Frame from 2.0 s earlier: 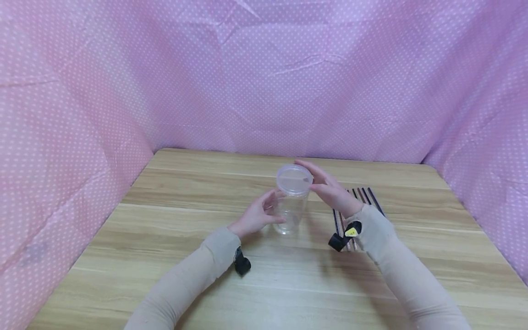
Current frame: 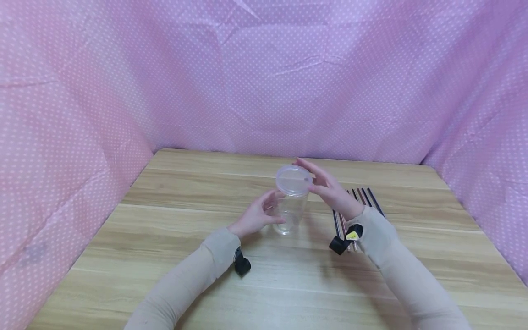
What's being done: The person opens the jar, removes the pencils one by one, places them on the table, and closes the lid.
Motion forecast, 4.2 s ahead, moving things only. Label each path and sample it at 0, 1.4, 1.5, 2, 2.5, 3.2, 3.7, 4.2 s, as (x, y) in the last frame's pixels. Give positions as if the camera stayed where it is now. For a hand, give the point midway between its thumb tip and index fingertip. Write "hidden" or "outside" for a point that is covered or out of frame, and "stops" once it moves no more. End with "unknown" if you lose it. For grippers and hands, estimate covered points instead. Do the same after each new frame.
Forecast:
right hand: (300, 172) (300, 185) (301, 186) (299, 175) (299, 176) (300, 183) (301, 183) (295, 180)

